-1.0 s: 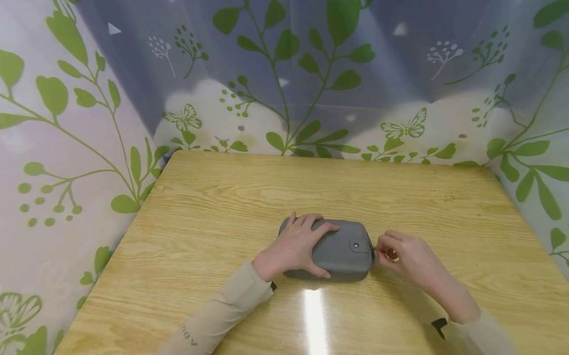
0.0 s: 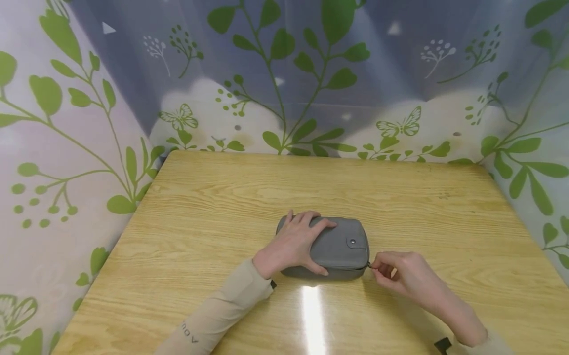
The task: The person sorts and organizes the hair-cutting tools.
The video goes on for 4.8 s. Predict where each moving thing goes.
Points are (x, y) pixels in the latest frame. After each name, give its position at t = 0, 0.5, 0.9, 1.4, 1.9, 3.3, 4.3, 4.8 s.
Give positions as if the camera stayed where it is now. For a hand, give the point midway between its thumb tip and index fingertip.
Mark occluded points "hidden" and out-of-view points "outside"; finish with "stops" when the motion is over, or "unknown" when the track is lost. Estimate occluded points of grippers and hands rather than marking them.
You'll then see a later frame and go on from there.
right hand: (369, 269) (361, 275) (350, 276) (330, 273) (331, 272) (328, 265) stops

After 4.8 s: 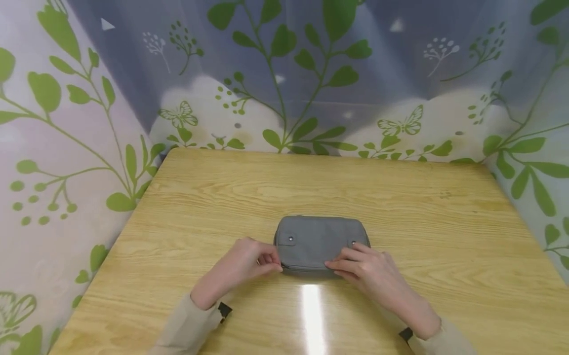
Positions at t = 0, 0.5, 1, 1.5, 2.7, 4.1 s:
left hand: (282, 265) (270, 246) (271, 249) (272, 250) (274, 222) (284, 214)
right hand: (328, 265) (328, 265) (314, 258) (281, 258) (281, 255) (317, 220)

